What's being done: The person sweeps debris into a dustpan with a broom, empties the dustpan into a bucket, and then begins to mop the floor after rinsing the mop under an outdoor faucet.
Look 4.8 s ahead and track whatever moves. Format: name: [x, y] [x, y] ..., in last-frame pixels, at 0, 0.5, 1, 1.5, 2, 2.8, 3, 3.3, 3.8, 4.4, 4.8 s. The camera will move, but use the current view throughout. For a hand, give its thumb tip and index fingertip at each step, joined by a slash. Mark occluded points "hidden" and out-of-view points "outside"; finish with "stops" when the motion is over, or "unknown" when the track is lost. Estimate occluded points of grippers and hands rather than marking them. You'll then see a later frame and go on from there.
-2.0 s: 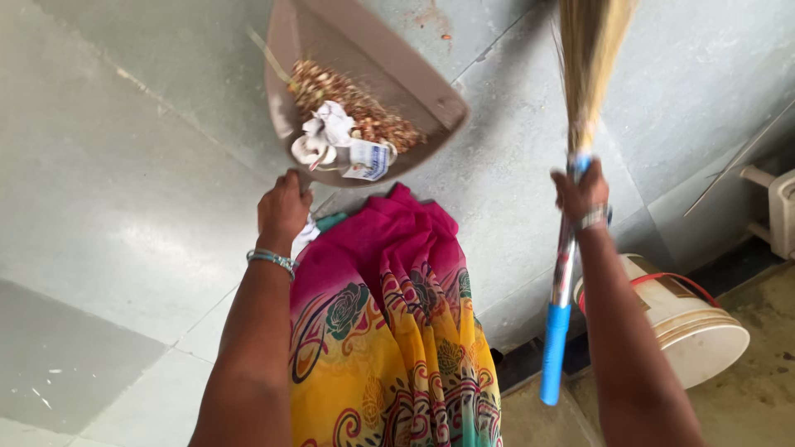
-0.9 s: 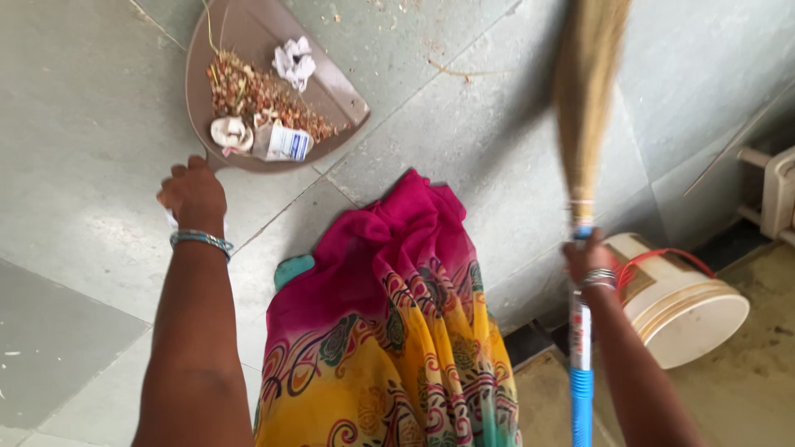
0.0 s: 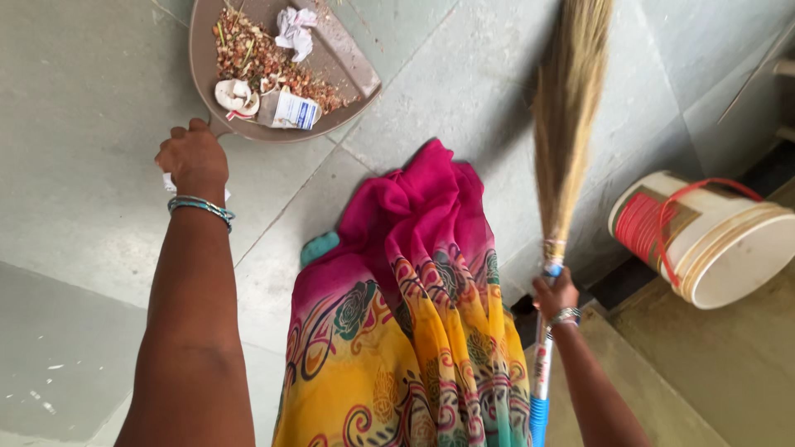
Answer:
brown plastic dustpan: [276, 65] [267, 94] [268, 120] [255, 124] [294, 118] [250, 216] [246, 213] [237, 198] [231, 198] [240, 234] [236, 240]
grass broom with blue handle: [555, 230] [453, 242] [523, 102] [418, 185] [538, 205] [585, 190] [531, 190] [443, 199] [525, 284] [434, 287] [467, 290]
crumpled white paper scrap: [169, 183] [189, 221] [223, 233] [255, 245] [285, 256] [279, 349] [266, 333] [249, 310] [229, 308] [235, 328] [239, 341]
left hand: [210, 148]/[195, 132] [221, 181]/[208, 173] [244, 225]/[227, 215] [246, 223]/[230, 215] [270, 218]/[253, 208] [257, 316]/[237, 311] [243, 310]/[230, 304] [228, 286]/[215, 281] [207, 281]/[191, 272] [214, 313]/[201, 307] [218, 322]/[205, 315]
right hand: [534, 279]/[547, 278] [474, 303]/[487, 295] [496, 97]/[521, 75] [480, 254]/[487, 237] [526, 274]/[536, 274] [553, 218]/[573, 215] [518, 221]/[535, 209] [485, 258]/[497, 241] [512, 332]/[528, 332] [461, 356]/[476, 341] [474, 339]/[491, 329]

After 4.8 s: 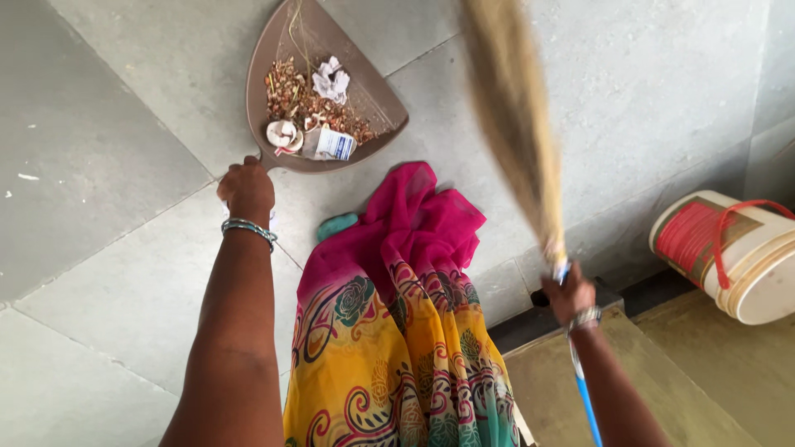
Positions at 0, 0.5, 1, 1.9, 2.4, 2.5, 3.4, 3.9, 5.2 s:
brown plastic dustpan: [317, 93] [288, 102] [319, 38] [207, 201] outside hidden hidden outside outside
grass broom with blue handle: [547, 223] [477, 174] [606, 218] outside outside outside [438, 431] outside outside
crumpled white paper scrap: [272, 212] [268, 233] [295, 204] outside outside outside outside outside outside
left hand: [261, 179]/[247, 167] [254, 197]/[240, 190] [276, 153]/[258, 142] [286, 412]/[243, 397] outside outside outside outside outside
right hand: [542, 275]/[560, 271] [531, 250]/[542, 234] [591, 294]/[595, 280] outside outside outside outside outside outside

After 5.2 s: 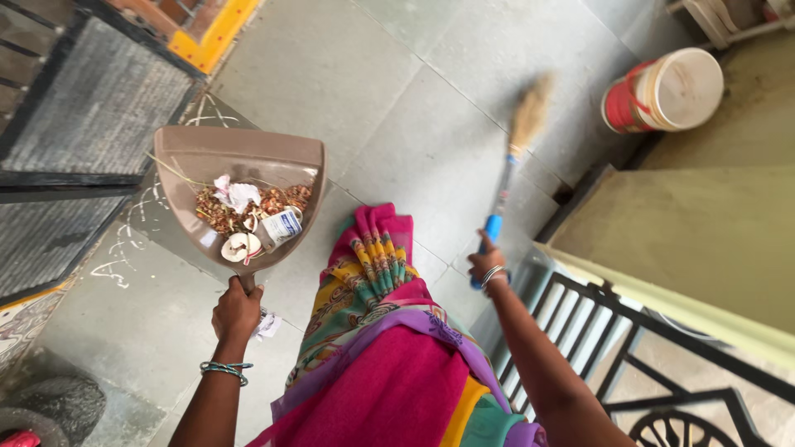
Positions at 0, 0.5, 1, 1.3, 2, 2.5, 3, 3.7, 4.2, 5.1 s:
brown plastic dustpan: [241, 192] [264, 236] [259, 213] [257, 135] outside outside outside outside outside outside
grass broom with blue handle: [507, 178] [399, 268] [518, 202] [485, 114] outside outside outside outside outside outside
crumpled white paper scrap: [267, 324] [280, 371] [275, 352] [269, 277] [236, 115] outside outside outside outside outside
left hand: [262, 287]/[243, 286] [277, 335]/[258, 331] [274, 315]/[253, 311] [266, 240]/[246, 234] [238, 69]/[216, 60] outside outside outside outside outside
right hand: [468, 257]/[480, 227] [468, 318]/[449, 305] [498, 281]/[505, 255] [472, 232]/[474, 204] [462, 83]/[447, 71] [474, 14]/outside [482, 59]/[494, 54] [391, 83]/[395, 63] [414, 40]/[434, 34] outside

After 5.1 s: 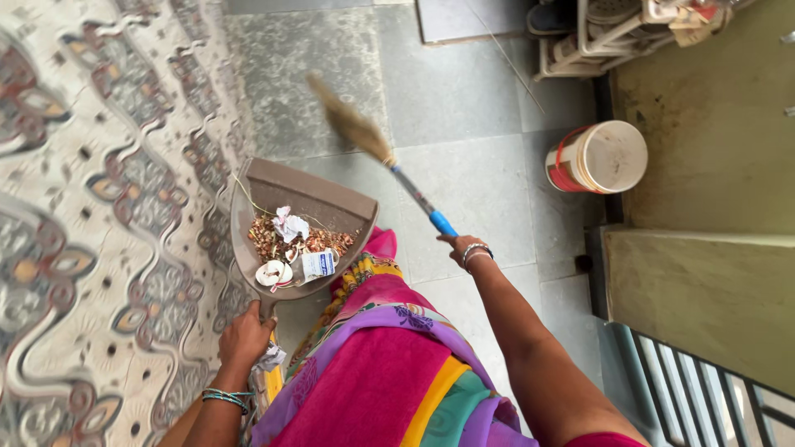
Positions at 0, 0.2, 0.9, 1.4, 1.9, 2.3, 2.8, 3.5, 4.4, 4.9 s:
brown plastic dustpan: [298, 228] [311, 202] [343, 139] [364, 140] [407, 134] [454, 117] [527, 87] [588, 44] [635, 71] [658, 47]
grass broom with blue handle: [393, 166] [449, 150] [513, 270] [481, 256] [557, 315] [552, 300] [564, 290] [519, 303] [573, 249] [528, 200]
crumpled white paper scrap: [270, 359] [272, 327] [247, 224] [261, 211] [305, 202] [351, 172] [418, 74] outside outside outside
left hand: [275, 321]/[259, 311] [279, 290]/[263, 272] [273, 198]/[267, 174] [289, 189]/[286, 165] [334, 182]/[330, 160] [381, 155]/[377, 135] [450, 69]/[451, 57] outside outside outside
right hand: [455, 255]/[439, 237] [464, 248]/[461, 225] [461, 332]/[476, 317] [434, 353]/[445, 330] [504, 387]/[517, 366] [500, 397]/[511, 375] [481, 356]/[515, 349] [500, 273]/[498, 279] [489, 254]/[507, 268] [461, 132]/[460, 160]

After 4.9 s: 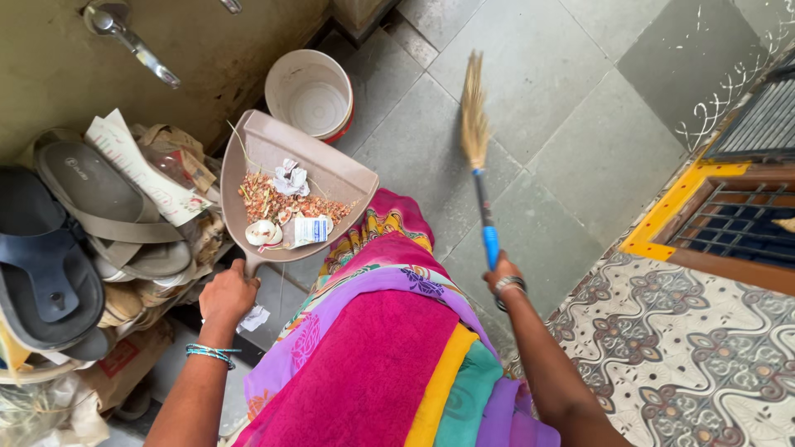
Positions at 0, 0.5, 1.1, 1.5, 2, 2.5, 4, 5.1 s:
brown plastic dustpan: [292, 189] [277, 195] [280, 212] [304, 245] [324, 254] [304, 303] [350, 286] [391, 261]
grass broom with blue handle: [478, 171] [417, 130] [549, 132] [488, 104] [455, 142] [467, 155] [492, 131] [544, 109]
crumpled white paper scrap: [255, 318] [240, 325] [266, 344] [328, 371] [355, 374] [339, 418] [385, 395] [427, 365]
left hand: [259, 282]/[243, 271] [245, 288]/[229, 277] [265, 306]/[249, 300] [317, 336]/[300, 336] [341, 342]/[326, 341] [325, 390]/[308, 388] [372, 370]/[355, 367] [415, 338]/[396, 336]
right hand: [486, 276]/[501, 256] [442, 240]/[459, 211] [528, 195]/[536, 197] [526, 183]/[533, 161] [510, 222]/[513, 200] [513, 252]/[521, 223] [570, 211]/[569, 176] [652, 188]/[641, 149]

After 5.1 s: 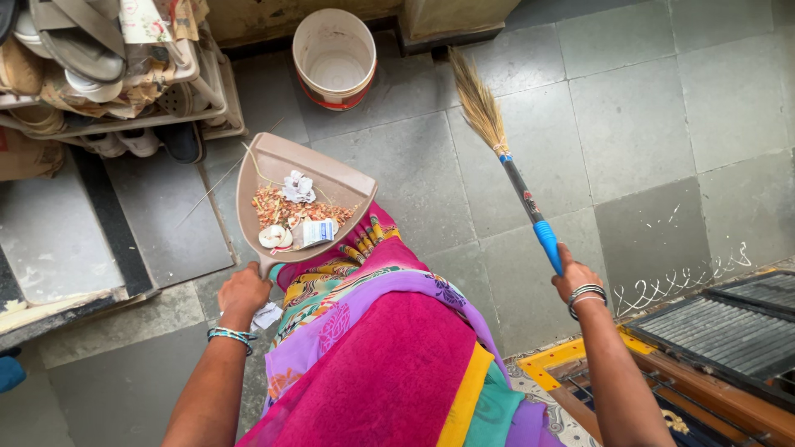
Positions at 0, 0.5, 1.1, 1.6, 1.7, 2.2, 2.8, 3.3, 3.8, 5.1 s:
brown plastic dustpan: [299, 201] [290, 197] [292, 198] [290, 196] [291, 197] [291, 197] [281, 192] [249, 184] [247, 174] [244, 136]
grass broom with blue handle: [506, 161] [502, 159] [478, 158] [507, 143] [518, 146] [468, 153] [449, 150] [433, 153] [442, 109] outside
crumpled white paper scrap: [266, 315] [261, 316] [264, 316] [265, 316] [265, 316] [269, 316] [268, 316] [261, 314] [270, 303] [288, 254]
left hand: [272, 283]/[257, 272] [265, 282]/[249, 272] [264, 283]/[250, 273] [267, 283]/[253, 274] [267, 284]/[253, 275] [269, 283]/[255, 272] [262, 282]/[248, 275] [249, 280]/[232, 279] [256, 273]/[238, 273] [270, 225]/[253, 229]
right hand: [555, 279]/[563, 242] [549, 275]/[557, 237] [521, 259]/[521, 224] [522, 238]/[522, 211] [522, 229]/[522, 204] [488, 247]/[488, 221] [473, 215]/[466, 198] [482, 180]/[465, 186] [475, 111]/[482, 87] outside

